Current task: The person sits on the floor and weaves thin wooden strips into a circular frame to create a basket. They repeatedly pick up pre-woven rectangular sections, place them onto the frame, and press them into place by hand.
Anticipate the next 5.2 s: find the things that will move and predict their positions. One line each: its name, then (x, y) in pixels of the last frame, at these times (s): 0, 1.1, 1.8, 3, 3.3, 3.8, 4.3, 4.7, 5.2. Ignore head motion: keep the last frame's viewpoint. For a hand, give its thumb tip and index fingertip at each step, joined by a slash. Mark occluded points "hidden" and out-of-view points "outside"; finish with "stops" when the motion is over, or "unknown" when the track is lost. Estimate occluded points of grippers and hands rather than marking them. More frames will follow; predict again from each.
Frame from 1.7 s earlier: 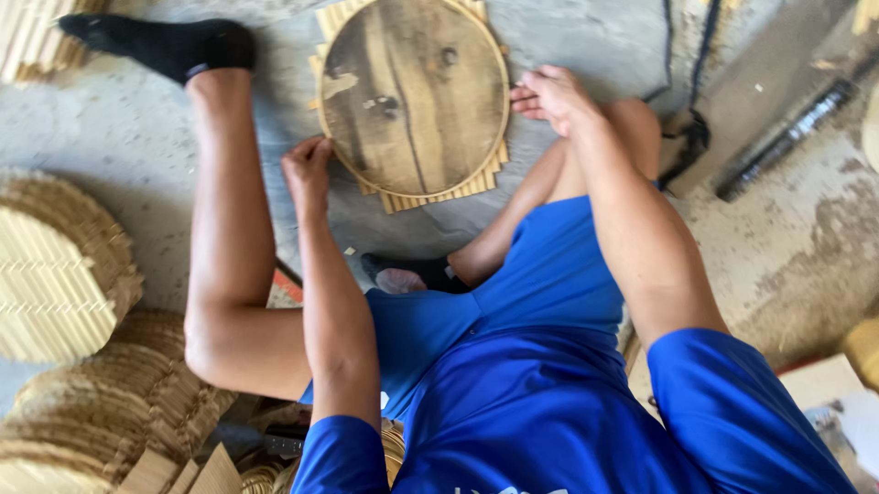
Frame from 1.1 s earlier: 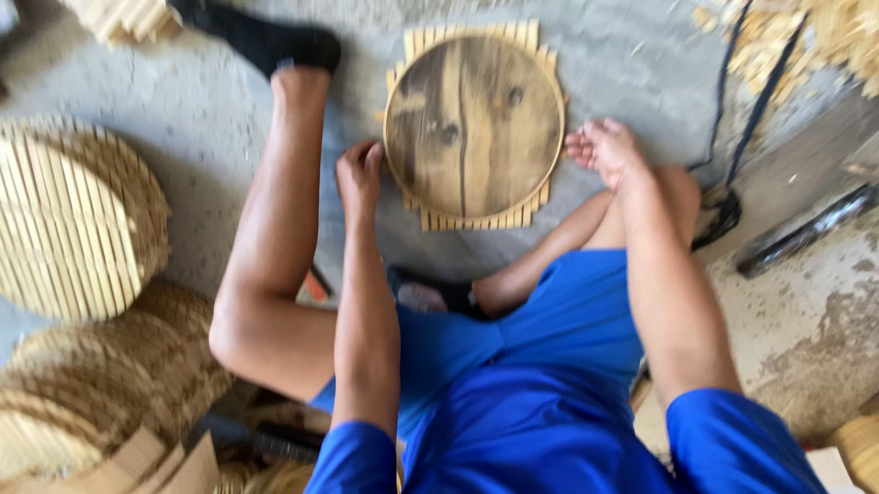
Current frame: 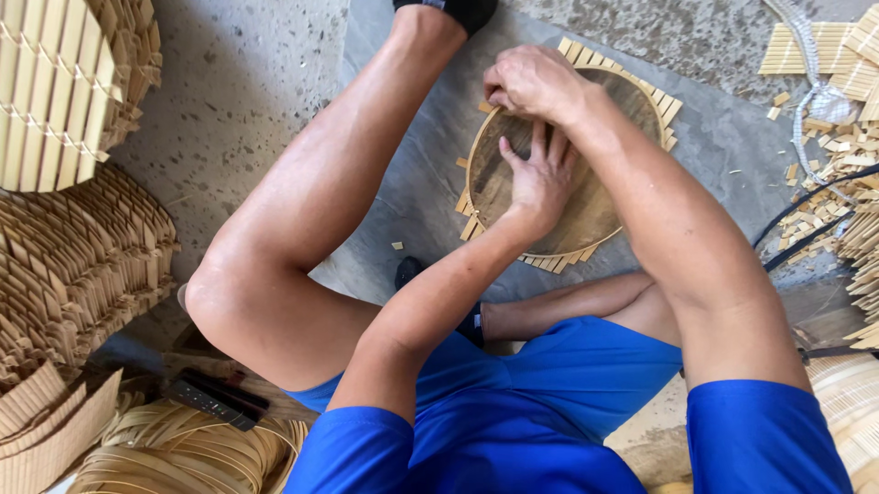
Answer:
small blue marking pen: hidden hidden (682, 213) (567, 271) hidden hidden hidden hidden hidden
left hand: (561, 178)/(575, 137) (569, 198)/(592, 148) (564, 225)/(609, 146) (566, 183)/(597, 142) (572, 202)/(599, 155) (574, 196)/(603, 146) (557, 214)/(608, 144) (555, 215)/(605, 143) (579, 188)/(601, 146)
right hand: (494, 99)/(492, 94) (649, 103)/(648, 95) (682, 215)/(688, 210) (575, 278)/(578, 272) (486, 247)/(484, 236) (472, 210)/(471, 201) (476, 257)/(474, 249) (477, 247)/(475, 239) (517, 274)/(513, 263)

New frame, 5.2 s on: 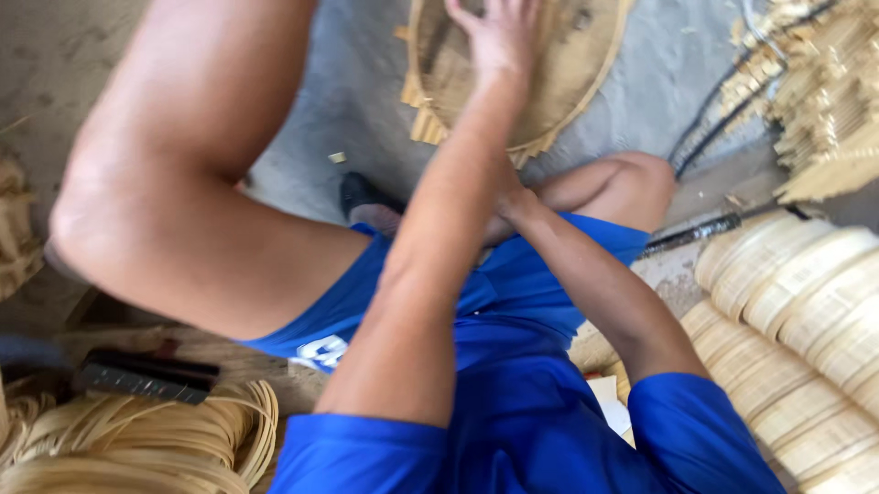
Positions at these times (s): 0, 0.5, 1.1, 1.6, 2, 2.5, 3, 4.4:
round wooden disc with bamboo rim: (519, 41) (519, 41) (524, 34) outside outside outside stops
woven bamboo slat mat: (515, 45) (515, 45) (515, 45) (515, 45) (515, 45) outside hidden outside
small blue marking pen: hidden hidden (621, 102) (660, 84) (620, 108) (590, 114) (558, 121) hidden
right hand: (460, 154)/(454, 144) (561, 157)/(543, 150) (633, 95)/(622, 98) (680, 74)/(664, 73) (636, 96)/(621, 103) (607, 80)/(596, 79) (568, 100)/(555, 108) (522, 108)/(511, 112)

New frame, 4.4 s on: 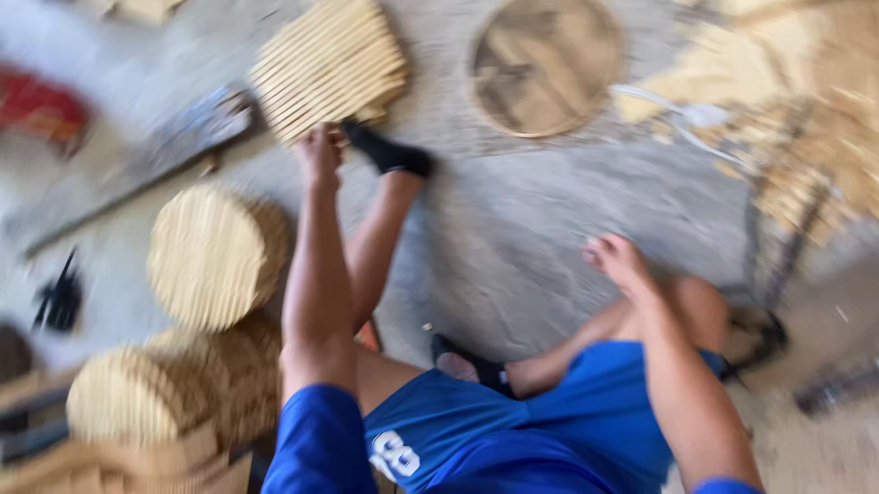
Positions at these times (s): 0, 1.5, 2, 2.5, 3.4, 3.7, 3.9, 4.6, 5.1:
round wooden disc with bamboo rim: (545, 65) (545, 65) (545, 65) (545, 65) (553, 186) (553, 188) (562, 186) stops
woven bamboo slat mat: (327, 66) (376, 62) stops
woven bamboo slat mat: hidden (526, 172) (547, 191) stops
small blue marking pen: hidden hidden (617, 214) (643, 209) (643, 192) (634, 194) (649, 191) stops
left hand: (328, 125)/(335, 132) (454, 158)/(457, 171) (476, 202)/(478, 197) (527, 94)/(531, 97) (479, 216)/(481, 218) (486, 221)/(488, 221) (480, 218)/(478, 217) (486, 213)/(485, 216) (486, 212)/(485, 216)
right hand: (591, 242)/(585, 248) (601, 250)/(606, 260) (625, 202)/(628, 204) (648, 194)/(650, 205) (655, 176)/(648, 188) (651, 180)/(650, 191) (664, 180)/(660, 189) stops

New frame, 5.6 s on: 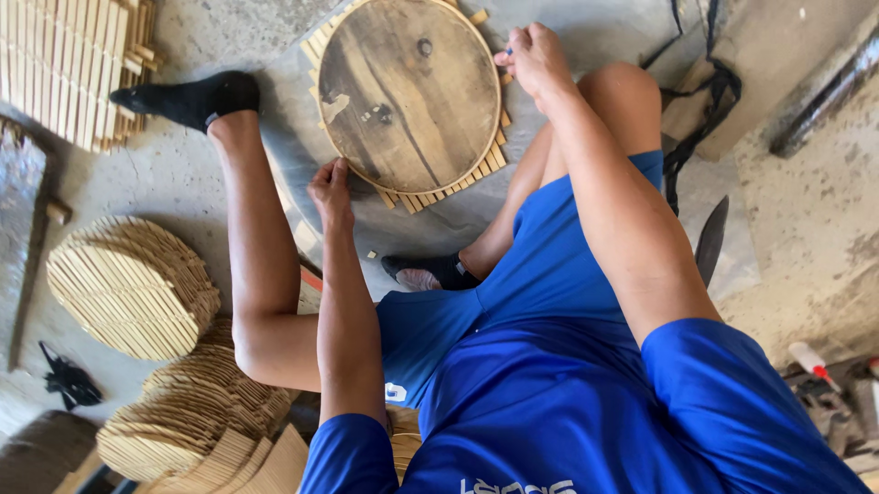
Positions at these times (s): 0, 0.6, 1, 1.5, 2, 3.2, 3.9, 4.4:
round wooden disc with bamboo rim: (409, 93) (394, 105) (393, 103) (396, 104) (402, 117) (386, 102) stops
small blue marking pen: (507, 52) (509, 64) (514, 55) (516, 54) (516, 57) (502, 21) (477, 49) (445, 52)
left hand: (342, 161)/(343, 161) (323, 177)/(329, 179) (321, 175)/(321, 172) (323, 174)/(322, 171) (319, 174)/(319, 171) (299, 166)/(308, 165) (371, 151)/(337, 117) (366, 128)/(337, 91)
right hand: (516, 31)/(512, 43) (512, 45)/(510, 59) (517, 40)/(514, 54) (520, 36)/(517, 52) (520, 40)/(519, 53) outside/(508, 17) (485, 23)/(486, 41) (446, 44)/(446, 43)

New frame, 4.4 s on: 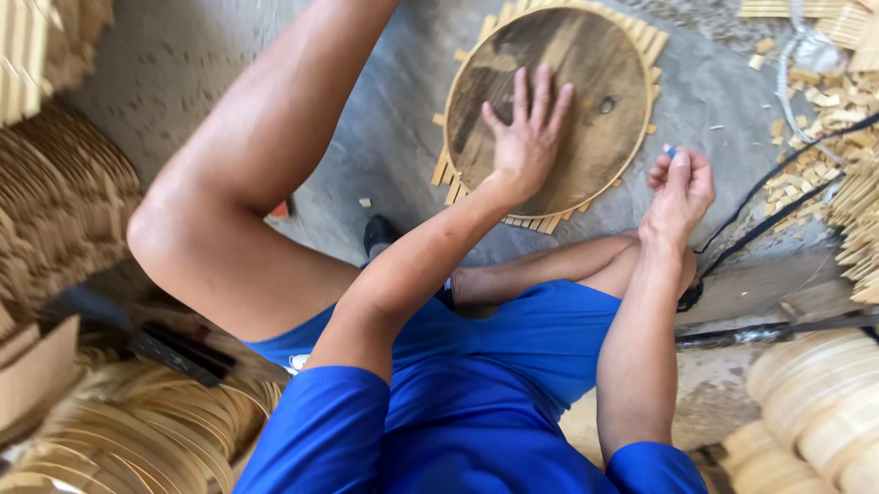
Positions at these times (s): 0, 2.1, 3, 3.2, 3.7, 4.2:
small blue marking pen: (670, 151) hidden (634, 184) (619, 198) hidden hidden
left hand: (548, 130)/(567, 82) (555, 185)/(589, 98) (555, 177)/(585, 86) (550, 144)/(574, 86) (541, 153)/(570, 94) (552, 140)/(577, 87)

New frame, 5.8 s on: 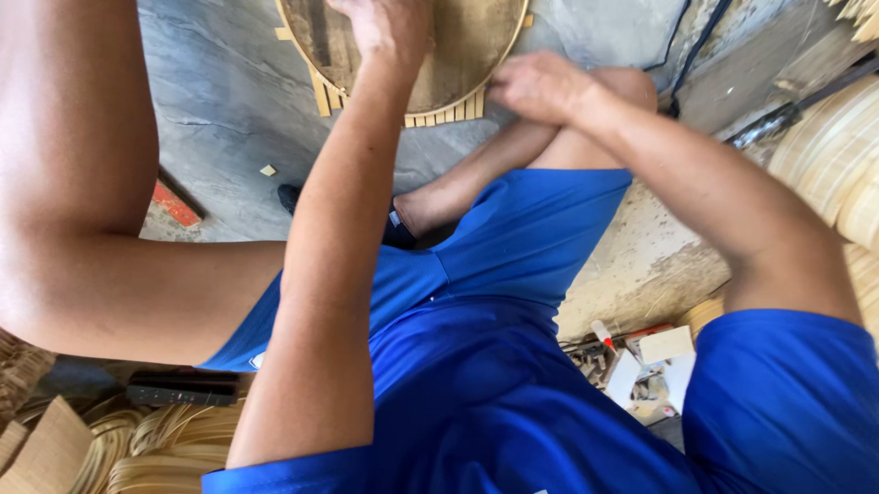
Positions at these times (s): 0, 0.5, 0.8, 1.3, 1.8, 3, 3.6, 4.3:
round wooden disc with bamboo rim: (405, 21) (405, 21) outside outside hidden outside stops
woven bamboo slat mat: (402, 27) (402, 27) (402, 27) (402, 27) (402, 27) outside outside outside
small blue marking pen: hidden hidden outside outside (588, 3) (567, 36) hidden hidden
right hand: (508, 97)/(498, 97) outside outside outside outside/(584, 1) (582, 15)/(571, 23) (534, 11)/(524, 21) outside/(517, 7)

